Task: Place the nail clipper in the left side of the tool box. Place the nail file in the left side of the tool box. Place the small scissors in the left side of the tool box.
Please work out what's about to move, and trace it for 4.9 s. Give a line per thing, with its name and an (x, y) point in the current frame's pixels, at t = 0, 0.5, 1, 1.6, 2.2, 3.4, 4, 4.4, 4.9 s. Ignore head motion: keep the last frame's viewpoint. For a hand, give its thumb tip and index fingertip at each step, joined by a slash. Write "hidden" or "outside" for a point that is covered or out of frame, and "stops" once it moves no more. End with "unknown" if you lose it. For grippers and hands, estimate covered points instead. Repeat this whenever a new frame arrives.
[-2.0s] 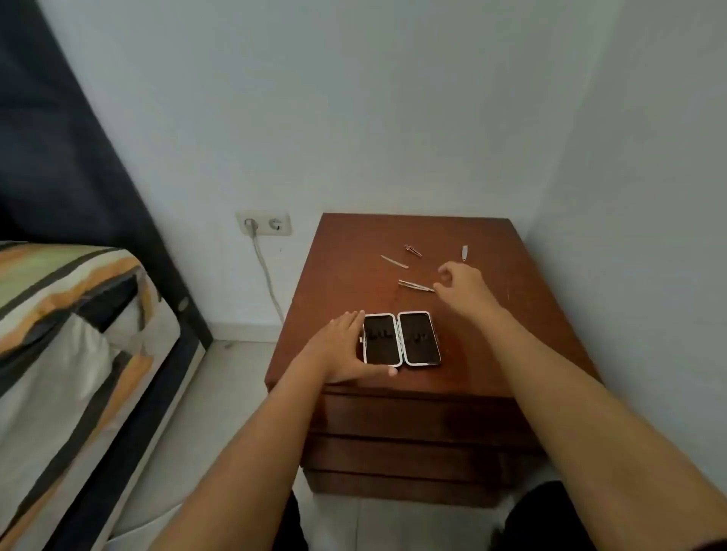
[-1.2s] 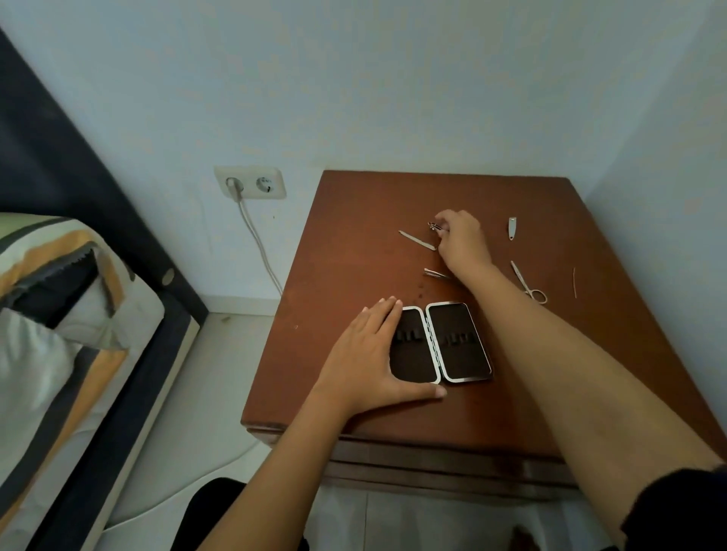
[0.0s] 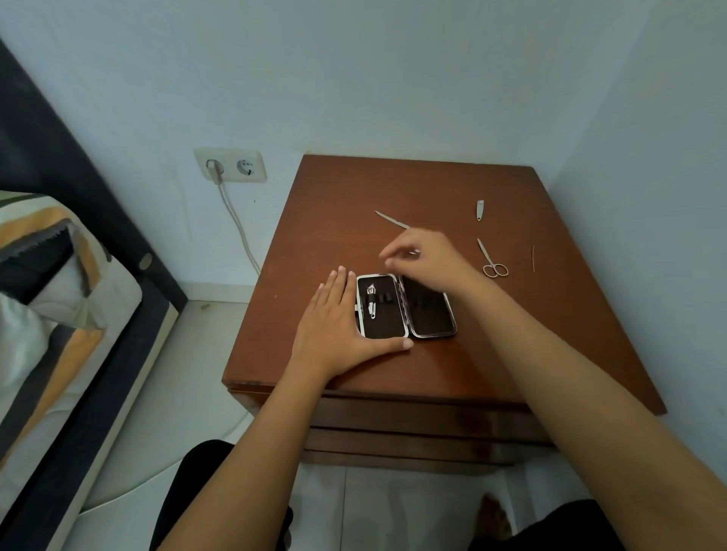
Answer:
flat silver nail clipper: (479, 209) (478, 207) (446, 218) (389, 270) (391, 291) stops
small scissors: (491, 261) (491, 261) (491, 261) (491, 261) (481, 243) (400, 321) (389, 313) stops
left hand: (410, 341)/(351, 265) (409, 338)/(353, 263) (410, 337)/(355, 263) (407, 339)/(362, 265) (408, 337)/(361, 265) (387, 331)/(359, 281) (373, 324)/(362, 283) stops
right hand: (389, 263)/(382, 258) (468, 209)/(474, 198) (458, 225)/(446, 213) (388, 271)/(383, 257) (479, 260)/(476, 257) (414, 329)/(416, 341) (396, 317)/(397, 316) (398, 338)/(390, 322) (407, 316)/(398, 303)

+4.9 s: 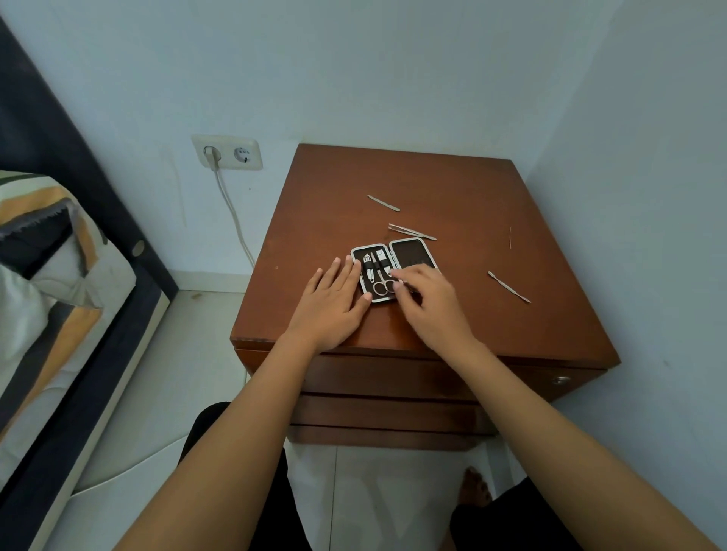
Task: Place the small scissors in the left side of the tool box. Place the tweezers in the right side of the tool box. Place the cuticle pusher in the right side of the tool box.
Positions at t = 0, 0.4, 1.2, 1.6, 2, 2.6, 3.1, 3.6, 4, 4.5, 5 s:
silver tweezers: (411, 232) (397, 228) (413, 235) (410, 236) (410, 246) (415, 263) stops
pointed metal nail file: (384, 202) (384, 202) (384, 202) (384, 202) (384, 202) (384, 202) (384, 202) (380, 201) (429, 225) (443, 232) (441, 233)
right hand: (398, 282)/(390, 272) (404, 227)/(404, 225) (405, 235)/(411, 209) (400, 235)/(403, 211) (410, 257)/(408, 237) (413, 274)/(410, 254) (415, 274)/(408, 253) (379, 224)/(383, 207) (448, 237)/(437, 236) (448, 234)/(454, 238) (452, 235)/(459, 241)

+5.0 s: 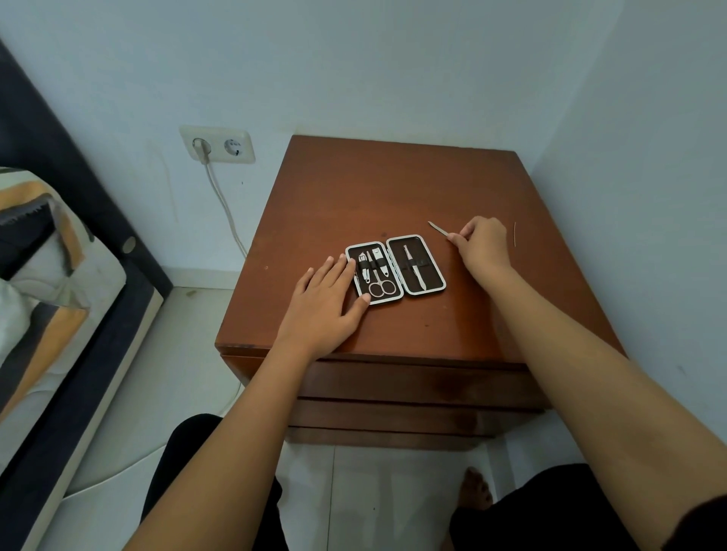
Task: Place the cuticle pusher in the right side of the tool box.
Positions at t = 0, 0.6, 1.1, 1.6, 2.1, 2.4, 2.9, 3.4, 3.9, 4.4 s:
pointed metal nail file: (441, 229) (446, 230) (432, 237) (417, 256) (413, 281) (411, 280) (407, 277) (407, 277) (404, 263) (406, 272)
right hand: (452, 231)/(460, 238) (444, 240)/(457, 241) (451, 241)/(451, 244) (431, 267)/(424, 264) (428, 288)/(417, 280) (418, 286)/(414, 282) (408, 305)/(411, 285) (413, 306)/(414, 283) (407, 303)/(411, 275) (424, 296)/(426, 267)

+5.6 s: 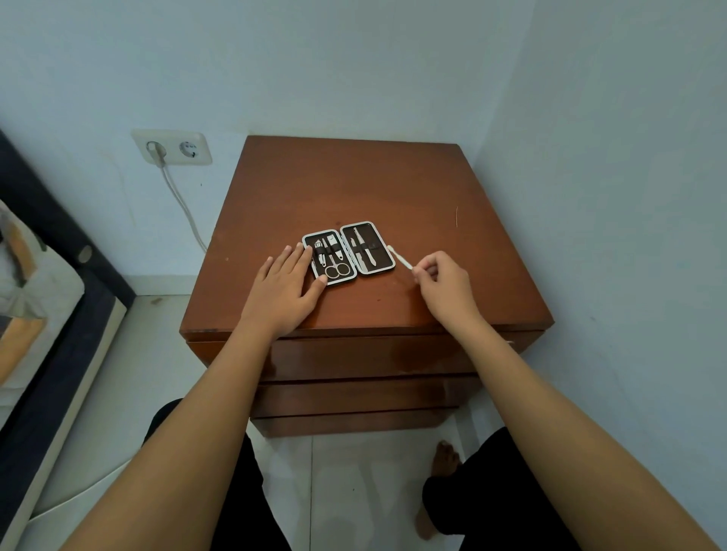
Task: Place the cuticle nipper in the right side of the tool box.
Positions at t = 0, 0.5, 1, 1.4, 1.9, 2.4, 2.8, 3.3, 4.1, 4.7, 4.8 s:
metal cuticle pusher: (402, 260) (384, 260) (381, 255) (376, 241) stops
thin metal pick: (457, 217) (457, 217) (457, 217) (457, 217) (446, 228) (435, 238) (432, 262) (398, 260) (376, 252) stops
right hand: (421, 268)/(418, 271) (400, 267)/(393, 272) (387, 262)/(387, 258) (377, 261)/(383, 244) (440, 232)/(454, 212) (435, 264)/(435, 246) (439, 269)/(442, 271) (408, 259)/(409, 268) (388, 257)/(379, 252) (392, 275)/(387, 258) (389, 275)/(384, 258)

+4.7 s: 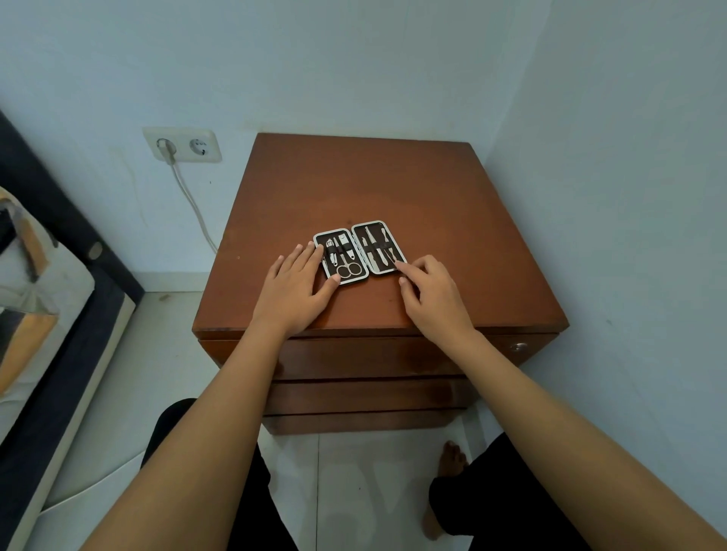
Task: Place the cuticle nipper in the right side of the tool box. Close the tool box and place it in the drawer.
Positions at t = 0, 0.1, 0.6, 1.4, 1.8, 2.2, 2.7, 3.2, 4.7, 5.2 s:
checkered manicure case: (360, 252) (360, 252) (360, 251) (365, 239) (363, 248) (366, 248) (367, 250) (367, 250) (360, 257) (368, 404)
wooden drawer: (375, 357) (375, 357) (375, 357) (375, 357) (375, 357) (375, 357) (378, 356) (383, 400) (389, 456) (389, 456)
left hand: (335, 272)/(320, 240) (335, 272)/(320, 240) (338, 273)/(321, 240) (355, 277)/(330, 239) (348, 261)/(331, 239) (351, 256)/(334, 236) (183, 321)/(200, 327) (188, 386)/(194, 377) (318, 277)/(293, 243) (315, 298)/(293, 267)
right hand: (405, 275)/(399, 258) (402, 275)/(396, 257) (406, 258)/(405, 243) (408, 210)/(403, 212) (395, 256)/(388, 250) (384, 253)/(387, 248) (565, 322)/(565, 324) (579, 379)/(573, 372) (351, 270)/(354, 231) (355, 426)/(354, 363)

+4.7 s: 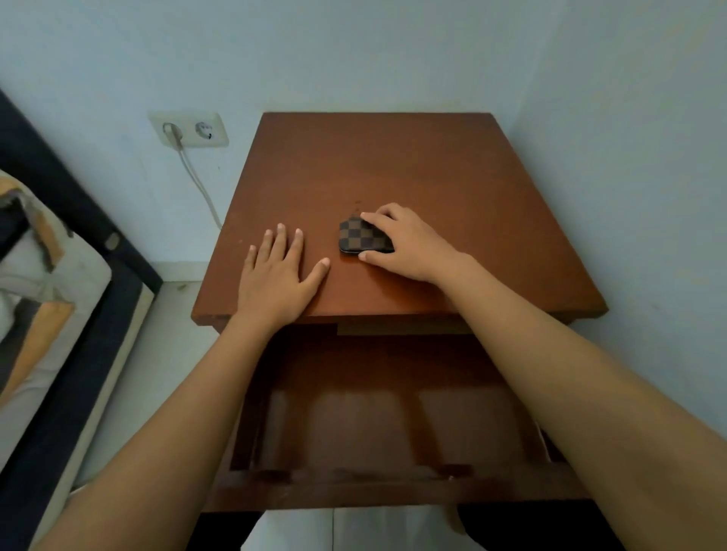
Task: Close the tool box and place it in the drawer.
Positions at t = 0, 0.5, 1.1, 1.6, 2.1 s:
checkered manicure case: (368, 236) (377, 396) (394, 423) (419, 515) (419, 515)
wooden drawer: (392, 449) (392, 449) (392, 449) (412, 459) (404, 411)
left hand: (324, 259)/(297, 224) (320, 281)/(297, 249) (323, 302)/(302, 270) (390, 531)/(392, 485) (358, 447)/(373, 419)
right hand: (359, 251)/(362, 209) (363, 419)/(363, 352) (381, 423)/(379, 373) (440, 520)/(430, 491) (447, 435)/(435, 420)

